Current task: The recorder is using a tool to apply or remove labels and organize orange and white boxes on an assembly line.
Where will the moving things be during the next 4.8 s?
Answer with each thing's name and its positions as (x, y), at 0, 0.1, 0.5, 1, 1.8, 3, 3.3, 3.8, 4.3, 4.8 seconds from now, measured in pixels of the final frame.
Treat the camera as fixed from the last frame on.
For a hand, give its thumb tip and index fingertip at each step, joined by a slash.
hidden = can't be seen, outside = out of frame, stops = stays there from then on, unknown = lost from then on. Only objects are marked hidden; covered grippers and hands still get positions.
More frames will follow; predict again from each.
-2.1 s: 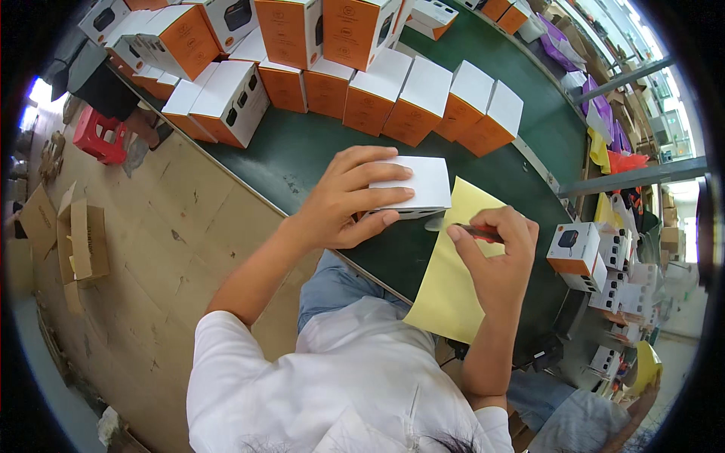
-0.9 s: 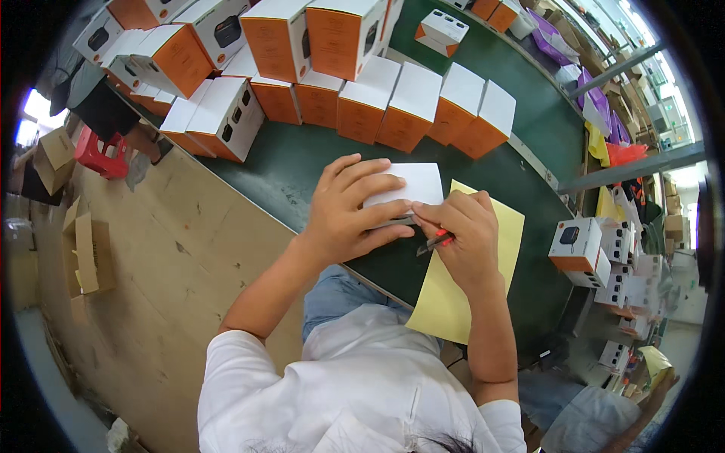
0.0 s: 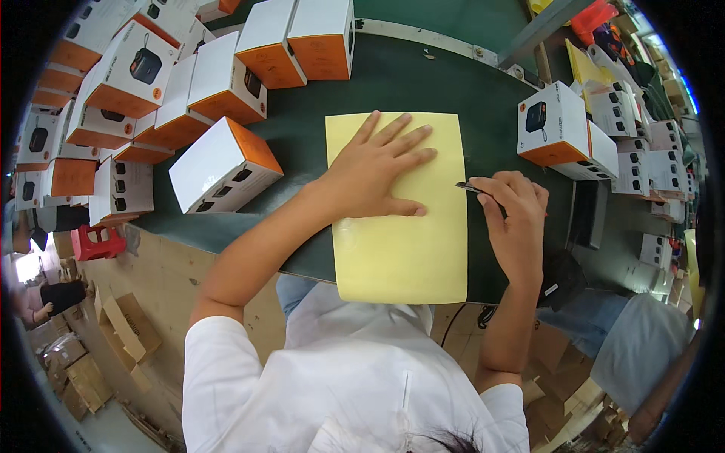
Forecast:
red utility knife: (489, 193) (480, 186) (475, 188) (492, 190) (387, 218) (440, 148) (499, 189) (480, 202) (474, 199) (484, 196)
orange and white box: (225, 168) (225, 168) (225, 168) (225, 168) (279, 202) (324, 195) (485, 82) (524, 102) stops
orange and white box: (131, 48) (131, 48) (131, 48) (131, 48) (131, 48) (131, 48) (131, 48) outside outside (211, 158)
left hand: (421, 210)/(434, 151) (419, 213)/(433, 151) (422, 215)/(436, 154) (424, 211)/(428, 146) (224, 202)/(243, 165) (278, 173)/(296, 128) (496, 82)/(454, 33) outside (474, 8)/outside (274, 161)/(195, 157)
right hand: (489, 195)/(482, 185) (482, 188)/(472, 180) (468, 191)/(465, 183) (467, 188)/(481, 186) (344, 231)/(362, 222) (392, 179)/(424, 151) (538, 169)/(516, 161) (492, 179)/(488, 177) (486, 176)/(482, 168) (492, 179)/(500, 159)

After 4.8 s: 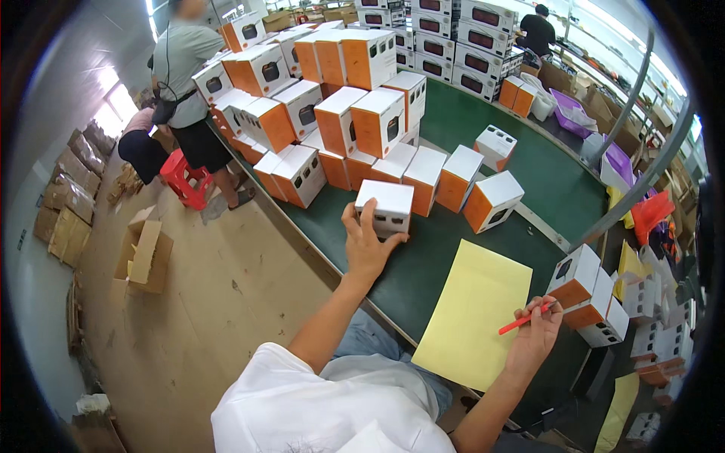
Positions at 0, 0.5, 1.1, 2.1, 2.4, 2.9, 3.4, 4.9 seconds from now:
red utility knife: (527, 318) (545, 348) (514, 333) (530, 335) (532, 331) (439, 248) (428, 236) (530, 327)
orange and white box: (384, 208) (382, 200) (382, 200) (382, 200) (382, 200) (393, 226) (391, 226) (402, 228)
left hand: (411, 240)/(369, 200) (424, 348)/(451, 334) (462, 341)/(503, 306) (482, 335)/(514, 295) (381, 216)/(392, 192) (389, 252)/(393, 229) (399, 243)/(390, 226) (471, 329)/(491, 302)
right hand: (536, 307)/(544, 297) (541, 342)/(551, 329) (512, 337)/(513, 329) (514, 330)/(526, 334) (515, 328)/(527, 330) (416, 250)/(434, 248) (408, 234)/(427, 233) (526, 332)/(529, 318)

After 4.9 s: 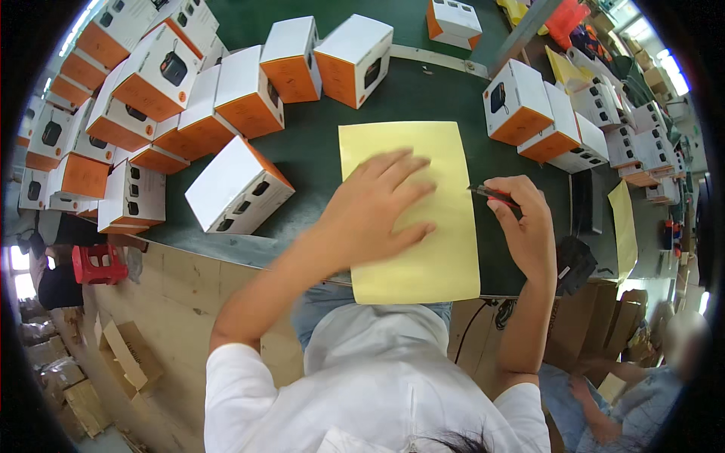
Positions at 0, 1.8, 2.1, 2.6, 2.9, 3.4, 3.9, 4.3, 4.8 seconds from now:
red utility knife: (498, 195) (500, 214) (492, 211) (491, 211) (488, 214) (499, 216) (523, 225) (475, 221) (416, 248)
orange and white box: (238, 188) (238, 188) (238, 188) (238, 188) (238, 188) (238, 188) (238, 188) (228, 218) (304, 250)
left hand: (427, 234)/(433, 190) (443, 247)/(457, 183) unknown
right hand: (496, 203)/(493, 185) (480, 213)/(492, 211) (478, 212)/(481, 203) (491, 212)/(485, 205) (481, 217)/(483, 212) (479, 218)/(492, 214) (499, 223)/(513, 222) (446, 228)/(461, 221) (378, 265)/(398, 252)

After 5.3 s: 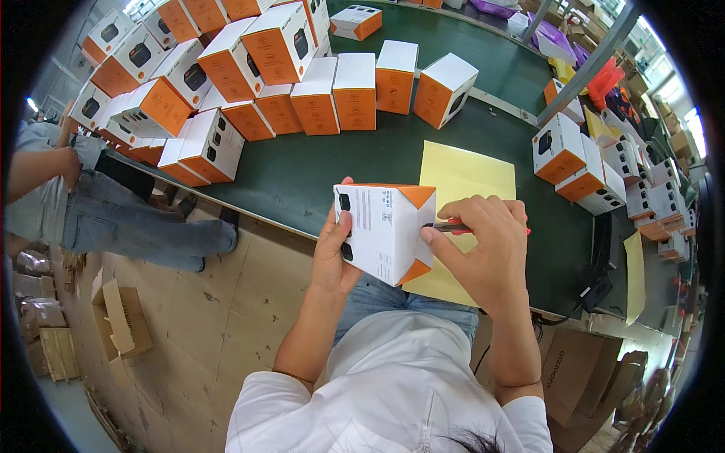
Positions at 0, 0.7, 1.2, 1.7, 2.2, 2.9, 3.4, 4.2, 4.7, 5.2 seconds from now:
red utility knife: (457, 228) (475, 240) (535, 227) (520, 226) (516, 237) (525, 229) (552, 239) (533, 241) (513, 229) (517, 231)
orange and white box: (384, 232) (385, 229) (516, 127) (565, 145) stops
orange and white box: (563, 100) (563, 100) (563, 100) (563, 100) (546, 107) (505, 53) (373, 161) (365, 161) stops
left hand: (344, 212)/(351, 180) (345, 210)/(355, 180) (502, 111)/(481, 76) (534, 92)/(520, 95) (545, 90)/(531, 75) (497, 60)/(478, 19) (358, 187)/(359, 160) (472, 248)/(485, 193) (472, 254)/(488, 199) (475, 256)/(488, 196)
right hand: (430, 233)/(448, 226) (429, 244)/(454, 232) (552, 201)/(547, 202) (533, 202)/(529, 205) (521, 221)/(521, 223) (525, 223)/(523, 206) (551, 232)/(548, 201) (531, 245)/(531, 230) (511, 229)/(512, 224) (499, 230)/(511, 227)

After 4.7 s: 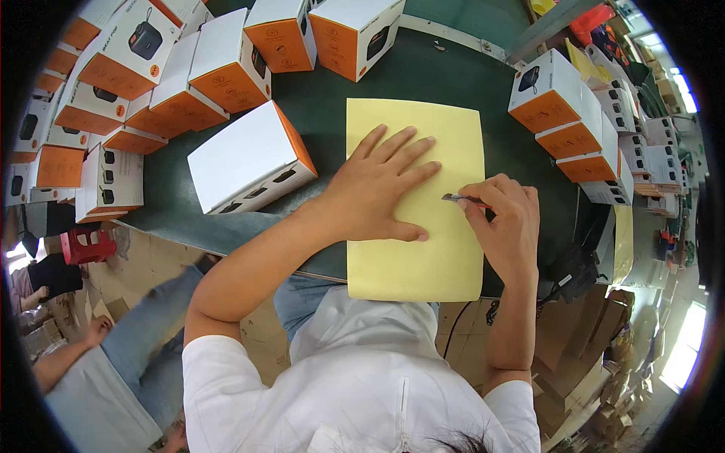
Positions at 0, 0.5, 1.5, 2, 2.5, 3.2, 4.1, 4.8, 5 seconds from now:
red utility knife: (473, 202) (478, 205) (363, 166) (326, 147) (325, 214) (530, 192) (471, 216) (498, 218) (530, 234)
left hand: (421, 235)/(438, 165) (425, 237)/(437, 160) (273, 181)/(264, 165) (282, 176)/(262, 168) (281, 177)/(257, 167) (296, 190)/(287, 180) unknown
right hand: (471, 202)/(472, 195) (455, 203)/(470, 200) (324, 178)/(349, 165) (293, 159)/(316, 147) (307, 180)/(283, 173) (527, 198)/(524, 157) (478, 221)/(477, 210) (470, 222)/(492, 219) (503, 230)/(525, 230)

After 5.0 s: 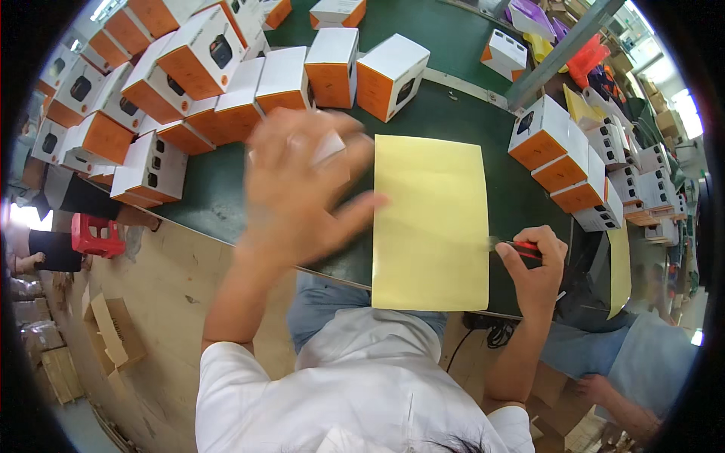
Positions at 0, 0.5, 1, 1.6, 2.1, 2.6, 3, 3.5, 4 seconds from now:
red utility knife: (522, 248) (468, 250) (433, 253) (451, 223) (492, 216) (481, 233) (480, 242) (495, 231) (524, 234)
orange and white box: (317, 151) (332, 236) (349, 252) (365, 242) (489, 107) (530, 137) (530, 137) hidden hidden
orange and white box: (504, 54) (504, 54) (504, 54) (504, 54) (504, 54) (504, 54) (544, 67) (467, 1) (282, 165)
left hand: (374, 197)/(363, 144) (281, 224)/(306, 196) (301, 235)/(326, 213) (319, 221)/(339, 196) (500, 106)/(471, 70) (474, 89)/(479, 100) (523, 76)/(502, 51) (452, 7)/outside (304, 212)/(295, 179)
right hand: (499, 247)/(518, 245) (433, 258)/(457, 250) (400, 260)/(427, 247) (411, 245)/(452, 220) (512, 193)/(498, 189) (492, 215)/(486, 212) (489, 226)/(483, 220) (508, 217)/(501, 208) (524, 238)/(524, 196)

